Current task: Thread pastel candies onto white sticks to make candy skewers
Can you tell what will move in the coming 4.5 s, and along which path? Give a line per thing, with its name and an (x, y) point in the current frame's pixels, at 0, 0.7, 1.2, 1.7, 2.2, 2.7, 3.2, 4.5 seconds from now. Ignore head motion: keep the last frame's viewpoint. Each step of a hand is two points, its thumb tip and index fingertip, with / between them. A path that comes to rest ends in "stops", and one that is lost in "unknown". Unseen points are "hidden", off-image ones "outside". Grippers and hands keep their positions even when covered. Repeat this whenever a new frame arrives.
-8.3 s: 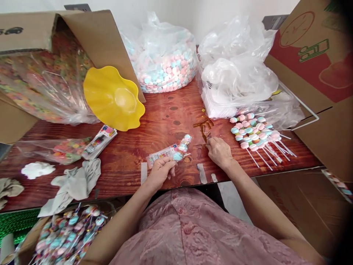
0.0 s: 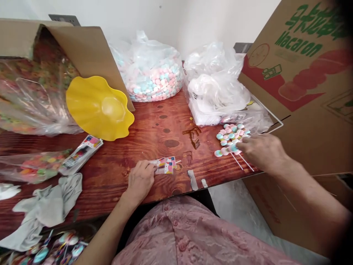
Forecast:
pastel candy skewer: hidden hidden (174, 162) (174, 166) (176, 168) (172, 169) (170, 172) (169, 172)
clear printed candy wrapper: (160, 166) (158, 167) (158, 168) (161, 169) (162, 170) (161, 170) (164, 173) (164, 174)
left hand: (154, 168)/(155, 169) (155, 167)/(153, 169) (157, 169)/(156, 171) (157, 172)/(157, 177) (160, 172)/(159, 177) (166, 174)/(165, 165) (172, 182)/(167, 170) (162, 176)/(166, 173)

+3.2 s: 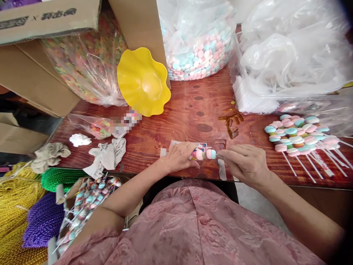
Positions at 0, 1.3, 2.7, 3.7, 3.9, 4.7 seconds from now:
pastel candy skewer: (200, 154) (198, 154) (182, 154) (181, 147) (177, 145) (171, 140)
clear printed candy wrapper: (193, 154) (192, 155) (166, 137) (164, 135) (163, 129) (161, 127)
left hand: (200, 164)/(195, 152) (190, 156)/(194, 155) (161, 121)/(168, 141) (173, 121)/(173, 138) (166, 118)/(170, 136) (179, 134)/(175, 138)
right hand: (225, 155)/(219, 156) (221, 154)/(212, 154) (197, 166)/(196, 172) (199, 156)/(194, 159) (190, 159)/(192, 167) (182, 152)/(187, 162)

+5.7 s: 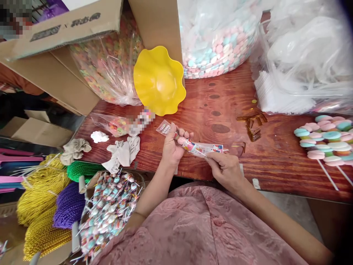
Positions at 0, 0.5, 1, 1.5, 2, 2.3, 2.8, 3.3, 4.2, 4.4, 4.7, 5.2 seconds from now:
pastel candy skewer: (183, 142) (183, 142) (183, 143) (183, 143) (186, 136) (191, 130) (220, 151) (233, 168) (220, 166) (220, 148) (221, 140) (227, 133)
clear printed candy wrapper: (180, 140) (181, 141) (183, 143) (181, 141) (184, 134) (191, 130) (222, 148) (235, 168) (220, 166) (221, 147) (222, 138) (228, 131)
gold twist tie: hidden hidden hidden hidden hidden hidden hidden hidden hidden hidden (250, 130) (225, 154)
left hand: (174, 121)/(178, 130) (186, 127)/(178, 135) (178, 123)/(183, 135) (189, 128)/(182, 140) (200, 136)/(198, 145) (206, 143)/(210, 149) (219, 172)/(209, 181) (210, 167)/(210, 168) (210, 167)/(210, 172) (210, 159)/(204, 164) (218, 157)/(212, 160) (226, 155)/(224, 156)
right hand: (209, 158)/(207, 162) (214, 158)/(212, 163) (204, 161)/(206, 168) (206, 159)/(211, 168) (199, 155)/(199, 162) (202, 153)/(197, 156) (214, 159)/(206, 161) (217, 169)/(200, 147) (227, 164)/(219, 154) (244, 145)/(243, 146) (247, 146)/(243, 148) (227, 162)/(227, 163)

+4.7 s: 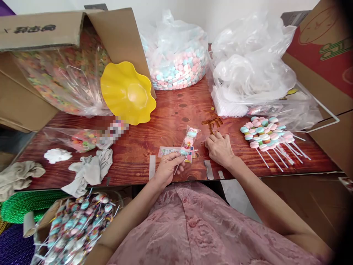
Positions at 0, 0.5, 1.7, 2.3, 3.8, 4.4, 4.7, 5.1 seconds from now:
pastel candy skewer: (188, 143) (191, 136) (195, 140) (191, 141) (216, 220) (203, 199) (186, 126) (191, 144)
clear printed candy wrapper: (189, 141) (191, 135) (195, 139) (192, 140) (219, 222) (204, 201) (186, 124) (190, 145)
gold twist tie: (211, 132) (192, 154) (185, 154) (182, 154) (189, 197) (186, 180) (190, 146) (197, 137)
left hand: (186, 157)/(183, 162) (191, 155)/(191, 156) (189, 157)/(190, 159) (183, 153)/(184, 160) (190, 205)/(187, 202) (186, 178)/(182, 181) (197, 173)/(198, 171) (185, 135)/(179, 123)
right hand: (210, 146)/(208, 148) (194, 161)/(194, 162) (193, 157)/(183, 154) (189, 158)/(184, 155) (201, 200)/(192, 209) (193, 181)/(195, 181) (198, 145)/(196, 151) (196, 142)/(196, 147)

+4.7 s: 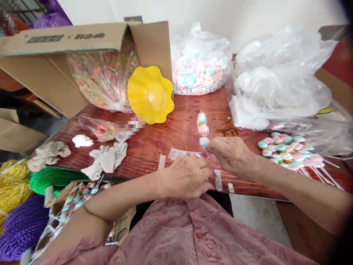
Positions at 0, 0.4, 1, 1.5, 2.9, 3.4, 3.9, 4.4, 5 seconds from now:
pastel candy skewer: (203, 130) (206, 148) (199, 160) (95, 208) hidden hidden hidden hidden hidden
clear printed candy wrapper: (203, 128) (205, 149) (198, 161) (95, 208) hidden hidden hidden hidden hidden
gold twist tie: (205, 149) (213, 142) (209, 156) hidden hidden hidden hidden hidden hidden
pastel candy skewer: hidden hidden hidden hidden hidden (256, 163) (235, 159) (216, 155) (215, 162)
clear printed candy wrapper: (186, 154) (186, 154) (186, 154) (186, 154) (189, 148) (193, 148) (188, 149) (188, 149) (190, 151)
left hand: (209, 178)/(210, 177) (201, 138)/(195, 126) (200, 157)/(205, 153) (97, 208)/(107, 201) (186, 158)/(189, 159) (186, 158)/(188, 160) (187, 156)/(189, 157) (187, 156)/(188, 158) (188, 159)/(189, 161)
right hand: (213, 150)/(210, 156) (211, 147)/(211, 152) (209, 158)/(212, 161) (204, 169)/(204, 171) unknown

